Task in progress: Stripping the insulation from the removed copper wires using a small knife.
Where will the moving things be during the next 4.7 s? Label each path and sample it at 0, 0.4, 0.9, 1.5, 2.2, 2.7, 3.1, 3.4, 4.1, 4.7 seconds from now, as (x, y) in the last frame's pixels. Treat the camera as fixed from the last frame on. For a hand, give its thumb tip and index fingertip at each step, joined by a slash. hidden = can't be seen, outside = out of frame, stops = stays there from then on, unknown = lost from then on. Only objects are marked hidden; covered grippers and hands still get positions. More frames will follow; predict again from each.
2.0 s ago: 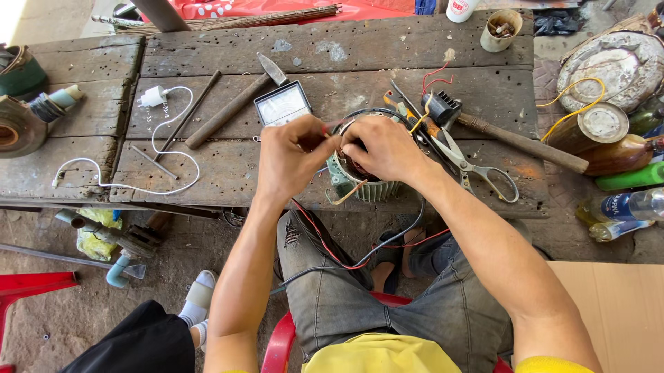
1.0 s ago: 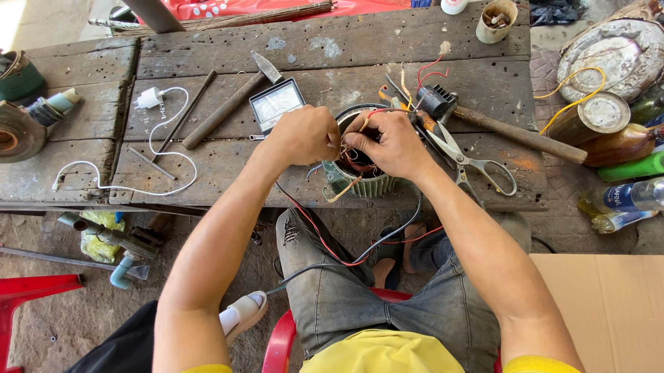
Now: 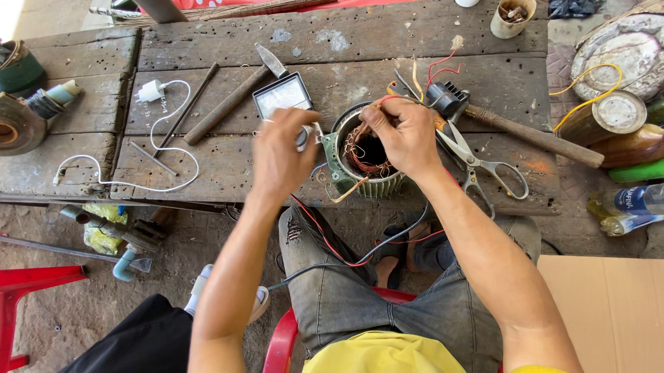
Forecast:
large metal scissors: (473, 163) (473, 163) (467, 168) (485, 166) (314, 164) (320, 165) (326, 164) (314, 164) stops
copper wire lead with tan sleeve and red end: (373, 108) (339, 133) (301, 144) (305, 155) (319, 154) (320, 154) (317, 150) (317, 151) stops
left hand: (310, 131)/(322, 120) (344, 141)/(353, 120) (309, 141)/(309, 147) (309, 150)/(316, 156) (312, 149)/(324, 150) (308, 148)/(320, 150) (305, 146)/(323, 150) (304, 144)/(325, 150) (300, 146)/(324, 153) (294, 142)/(324, 151)
right hand: (364, 106)/(365, 124) (397, 113)/(396, 114) (491, 195)/(497, 159) (485, 186)/(510, 136) (382, 167)/(371, 138) (389, 166)/(373, 144) (392, 169)/(378, 143) (388, 164)/(367, 136) (394, 160)/(377, 140) (390, 159)/(374, 138)

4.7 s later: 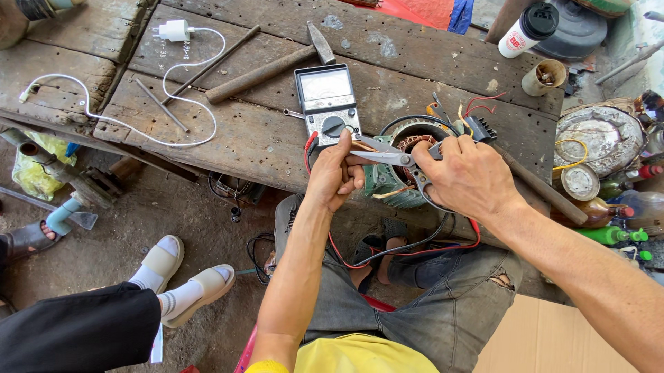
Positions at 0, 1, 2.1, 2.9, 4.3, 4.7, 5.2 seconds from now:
large metal scissors: (407, 160) (411, 153) (421, 169) (424, 171) (411, 162) stops
left hand: (344, 131)/(370, 148) (377, 158)/(377, 149) (379, 152)/(379, 141) (388, 159)/(382, 139) (385, 158)/(376, 150) (380, 160)/(373, 149) (380, 159)/(376, 155)
right hand: (434, 173)/(428, 150) (405, 170)/(408, 142) (421, 197)/(427, 150) (421, 198)/(430, 156) (403, 194)/(419, 138) (398, 197)/(417, 139) (405, 195)/(418, 142)

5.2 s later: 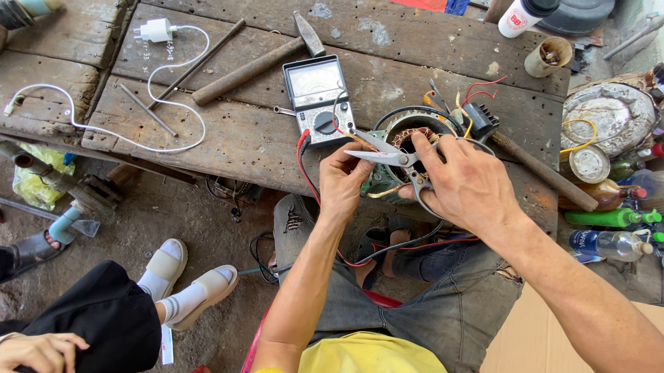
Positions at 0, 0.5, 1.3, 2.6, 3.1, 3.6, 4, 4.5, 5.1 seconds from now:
large metal scissors: (404, 160) (397, 156) (401, 155) (399, 155) (399, 155) (396, 156) stops
left hand: (375, 155)/(371, 151) (370, 150)/(370, 148) (353, 138)/(362, 140) (365, 151)/(364, 139) (368, 150)/(357, 138) (367, 151)/(356, 140) (367, 153)/(357, 141) (370, 153)/(363, 143) (358, 148)/(357, 143)
right hand: (402, 193)/(413, 135) (394, 188)/(405, 134) (396, 190)/(407, 129) (396, 187)/(408, 134) (394, 187)/(406, 132) (394, 184)/(408, 140) (388, 186)/(402, 133) (387, 189)/(402, 129) (388, 187)/(399, 134)

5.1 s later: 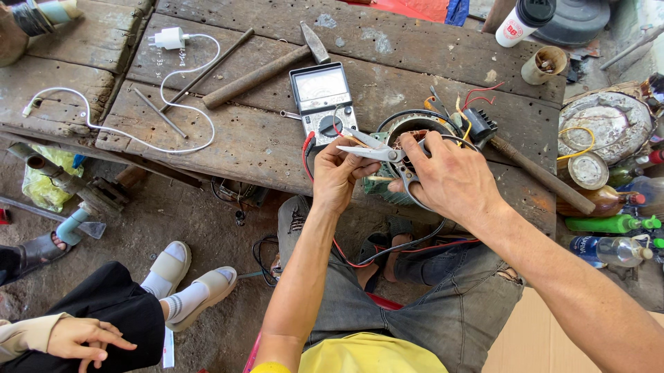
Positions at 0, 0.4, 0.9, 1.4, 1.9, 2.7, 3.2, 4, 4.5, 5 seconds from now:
left hand: (361, 150)/(360, 146) (364, 150)/(364, 148) (362, 152)/(362, 147) (370, 149)/(370, 145) (371, 148)/(370, 145) (367, 148)/(366, 140) (367, 147)/(366, 140) (347, 149)/(347, 136) (344, 138)/(343, 144) (340, 139)/(341, 148)

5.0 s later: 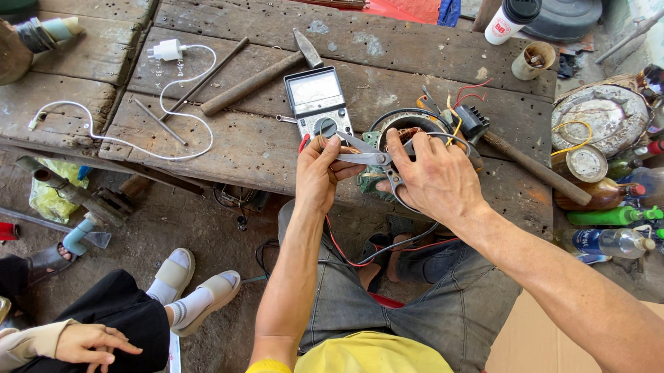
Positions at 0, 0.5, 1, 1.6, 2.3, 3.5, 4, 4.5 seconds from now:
large metal scissors: (382, 159) (381, 158) (382, 159) (385, 161) (383, 140) (395, 130) (400, 126) (402, 125)
copper wire lead with tan sleeve and red end: (347, 149) (338, 146) (342, 151) (342, 148) (351, 144) (372, 124) stops
left hand: (334, 140)/(335, 149) (322, 136)/(336, 142) (328, 144)/(340, 153) (330, 144)/(343, 152) (375, 158)/(366, 147) (379, 151)/(375, 136) (376, 144)/(374, 133) (377, 145)/(381, 139)
right hand: (375, 187)/(389, 132) (379, 186)/(389, 136) (382, 193)/(386, 129) (391, 178)/(391, 142) (383, 161)/(377, 130) (390, 149)/(389, 121) (389, 149)/(385, 115) (389, 150)/(382, 117)

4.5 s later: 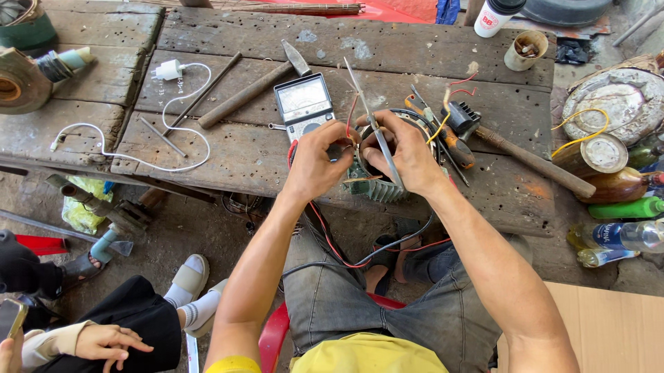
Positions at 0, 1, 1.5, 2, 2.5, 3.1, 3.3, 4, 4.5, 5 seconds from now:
large metal scissors: (376, 128) (371, 128) (375, 126) (370, 128) (413, 111) (436, 193) (481, 133) (476, 170) stops
copper wire lead with tan sleeve and red end: (350, 131) (359, 126) (362, 124) (358, 141) (362, 132) (331, 142) (330, 139) (351, 119) stops
left hand: (353, 149)/(356, 143) (351, 142)/(355, 126) (357, 150)/(353, 129) (340, 134)/(348, 132) (353, 139)/(353, 134) (338, 154)/(339, 155) (335, 149)/(333, 153) (355, 135)/(350, 131) (354, 132)/(353, 129) (353, 130)/(355, 124)
right hand: (365, 153)/(356, 122) (358, 156)/(355, 120) (363, 151)/(358, 118) (361, 159)/(354, 127) (388, 127)/(401, 107) (416, 212)/(431, 179) (460, 162)/(492, 137) (357, 155)/(364, 147) (358, 148)/(356, 141) (364, 143)/(359, 139)

